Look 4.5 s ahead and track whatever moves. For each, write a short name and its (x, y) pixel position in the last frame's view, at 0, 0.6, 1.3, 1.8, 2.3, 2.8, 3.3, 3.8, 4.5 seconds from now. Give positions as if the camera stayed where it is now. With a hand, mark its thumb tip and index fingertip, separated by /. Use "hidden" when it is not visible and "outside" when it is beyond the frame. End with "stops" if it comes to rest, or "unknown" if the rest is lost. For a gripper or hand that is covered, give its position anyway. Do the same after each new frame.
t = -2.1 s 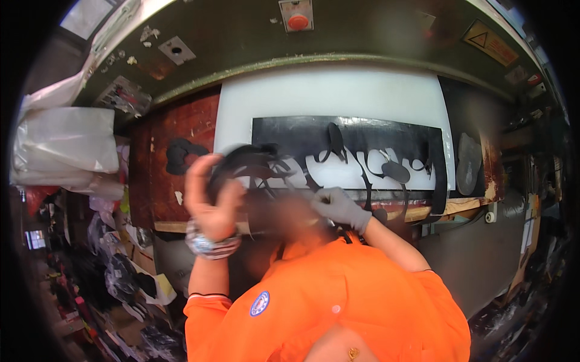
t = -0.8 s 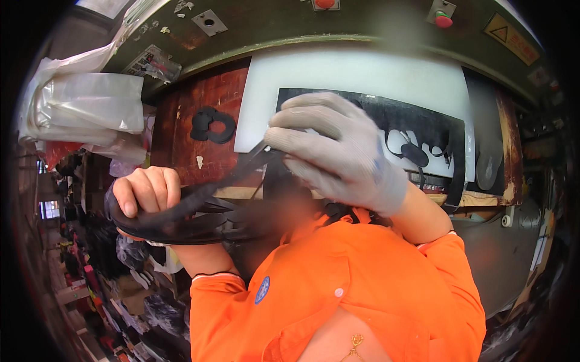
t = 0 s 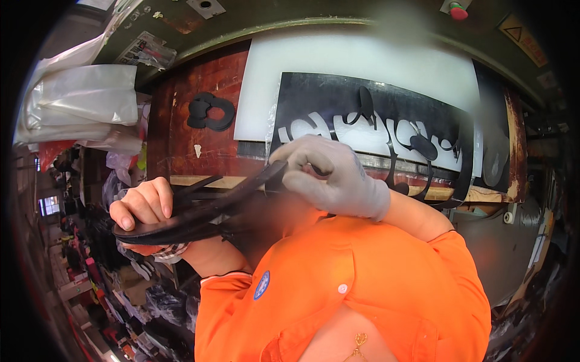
bunch of black U-shaped cut pieces: (195, 217) (210, 234) (213, 210) (207, 204) (222, 206) (190, 146) (148, 112) (187, 109) (192, 145)
black scrap sheet with cut-outs: (376, 116) (376, 116) (376, 116) (376, 116) (376, 116) (376, 116) (368, 120) (391, 124) (356, 177)
left hand: (127, 252)/(124, 226) (136, 243)/(130, 241) (138, 256)/(137, 221) (142, 219)/(138, 190) (167, 231)/(175, 206) (155, 156)/(165, 146) (147, 110)/(141, 106) (236, 130)/(228, 109) (285, 236)/(283, 240)
right hand: (284, 182)/(299, 176) (278, 197)/(279, 196) (294, 184)/(301, 182) (283, 206)/(303, 200) (282, 165)/(280, 153) (345, 136)/(343, 122) (433, 143)/(429, 139) (474, 185)/(477, 184) (457, 138)/(455, 136)

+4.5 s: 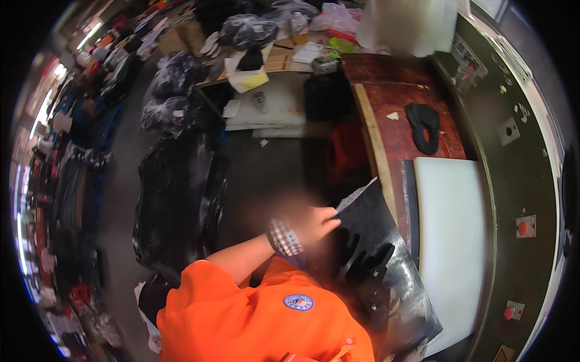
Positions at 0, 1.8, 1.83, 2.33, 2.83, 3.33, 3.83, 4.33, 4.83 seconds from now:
black scrap sheet with cut-outs: (376, 267) (160, 239) (160, 239) (160, 239) (160, 239) (160, 239) (160, 239) hidden hidden
large glossy black sheet: hidden (165, 323) (165, 323) (186, 325) (185, 330) (135, 318) (137, 296) (138, 304) outside
left hand: (338, 222)/(329, 218) (203, 308)/(205, 306) (205, 310)/(207, 308) (235, 325)/(238, 323) (224, 330)/(232, 331) (154, 316)/(144, 317) (126, 300)/(117, 300) (139, 325)/(138, 333) (235, 273)/(240, 276)
right hand: (424, 338)/(421, 337) (170, 267)/(170, 263) (172, 268)/(171, 264) (176, 288)/(179, 283) (167, 289)/(169, 284) (143, 302)/(149, 300) (126, 289)/(123, 293) (103, 317)/(104, 322) unknown

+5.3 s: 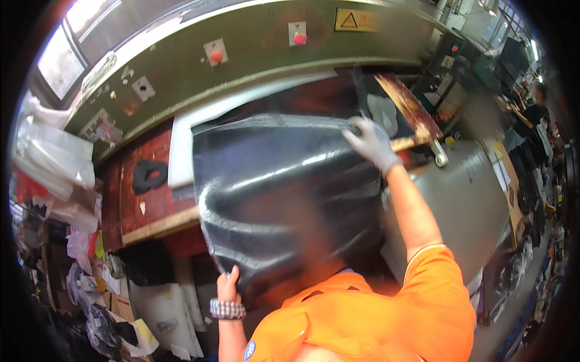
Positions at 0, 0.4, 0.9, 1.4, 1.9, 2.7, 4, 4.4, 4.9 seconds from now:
large glossy black sheet: (285, 186) (287, 149) (274, 113) (281, 135) (279, 127) (259, 110) stops
grey metal cutting die: (383, 113) (383, 113) (383, 113) (383, 113) (386, 115) (315, 109) (235, 102) (235, 102) (227, 129)
red wooden sliding table with white cutting board: (263, 145) (263, 145) (263, 145) (263, 145) (263, 145) (263, 145) (214, 118) (220, 118) (216, 103)
left hand: (237, 267)/(239, 261) (202, 246)/(205, 245) (177, 161)/(173, 159) (200, 202)/(200, 209) (203, 171)/(196, 180) (209, 158)/(203, 152) (222, 132)/(220, 133) (222, 139)/(222, 140) (211, 149)/(208, 142)
right hand: (344, 134)/(351, 124) (370, 151)/(371, 149) (346, 79)/(350, 71) (373, 132)/(377, 126) (380, 115)/(390, 106) (321, 122)/(329, 108) (323, 55)/(324, 57) (302, 124)/(300, 121) (230, 144)/(231, 115)

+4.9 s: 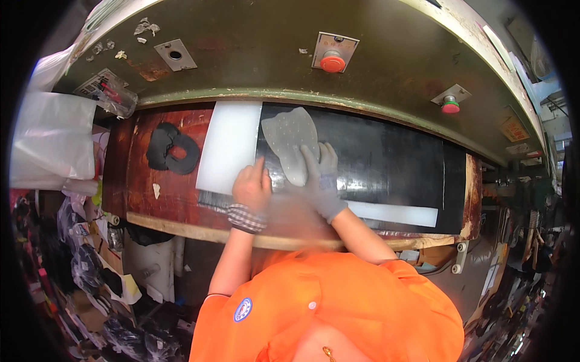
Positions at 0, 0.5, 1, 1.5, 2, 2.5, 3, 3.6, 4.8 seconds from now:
grey metal cutting die: (290, 143) (345, 162) (340, 128) (340, 128) (340, 128) (332, 161) (370, 158) (382, 115) (405, 167)
red wooden sliding table with white cutting board: (304, 172) (304, 172) (326, 145) (334, 135) (324, 163) (314, 182) (314, 182) (335, 150) (333, 188)
left hand: (262, 173)/(260, 160) (261, 191)/(261, 176) (264, 148)/(263, 140) (283, 151)/(282, 149) (283, 186)/(282, 186) (305, 205)/(313, 184) (306, 191)/(314, 173) (311, 154)/(314, 146) (339, 219)/(354, 202)
right hand: (290, 180)/(307, 143) (338, 198)/(361, 164) (420, 114)/(432, 115) (412, 136)/(420, 135) (373, 181)/(380, 169) (329, 200)/(353, 168) (356, 191)/(383, 164) (426, 108)/(437, 121) (401, 206)/(413, 181)

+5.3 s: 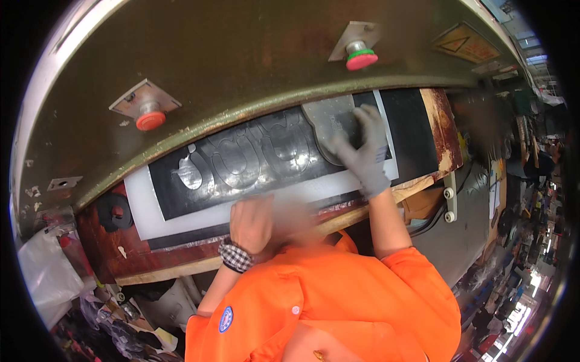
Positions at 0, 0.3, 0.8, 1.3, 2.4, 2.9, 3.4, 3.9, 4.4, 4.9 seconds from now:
large glossy black sheet: (267, 154) (267, 154) (267, 154) (263, 177) (255, 209) (246, 170) (260, 165) (266, 202) (261, 215) (256, 198)
grey metal cutting die: (332, 127) (329, 117) (323, 103) (342, 144) (192, 176) (195, 158) (195, 158) (195, 158) (223, 171) (240, 152)
red wooden sliding table with white cutting board: (267, 176) (262, 159) (261, 144) (260, 183) (260, 183) (242, 173) (244, 165) (241, 199) (220, 228) (225, 206)
left hand: (266, 212)/(270, 196) (252, 188)/(254, 178) (258, 198)/(255, 190) (181, 215)/(169, 211) (215, 278)/(215, 281) (181, 228)/(183, 230) (174, 220)/(177, 225) (193, 251)/(192, 255) (212, 278)/(208, 280) (194, 250)/(193, 255)
right hand: (332, 139)/(355, 109) (336, 70)/(358, 82) (317, 182)/(318, 170) (332, 178)/(353, 146) (205, 206)/(203, 173) (368, 54)/(370, 62) (391, 134)/(396, 135) (235, 193)/(234, 155) (243, 213)/(250, 171) (286, 135)/(307, 101)

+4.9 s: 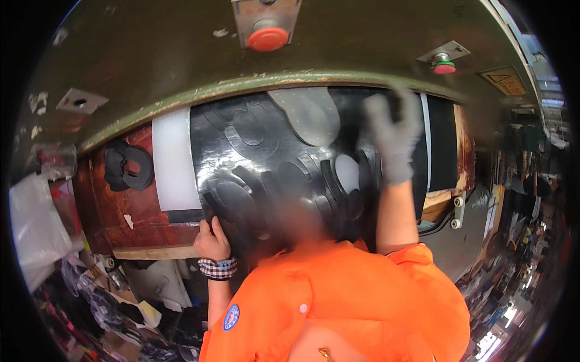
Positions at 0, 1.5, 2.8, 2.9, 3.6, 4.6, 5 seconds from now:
large glossy black sheet: (304, 167) (312, 185) (327, 135) (320, 134) (312, 149) (311, 167) (309, 163)
grey metal cutting die: (308, 114) (306, 142) hidden hidden (363, 121) (364, 134) (401, 131)
red wooden sliding table with white cutting board: (276, 167) (294, 188) (330, 131) (324, 129) (342, 176) stops
left hand: (215, 217)/(211, 223) (221, 245)/(213, 246) (183, 163)/(175, 163) (183, 163)/(173, 161) (202, 211)/(193, 205) (214, 239)/(211, 241) (212, 239)/(207, 240)
right hand: (363, 109)/(385, 85) (309, 182)/(332, 141) (420, 123)/(426, 125) (420, 133)/(424, 136) (367, 161)/(396, 137) (361, 171)/(382, 136) (391, 161)/(417, 136)

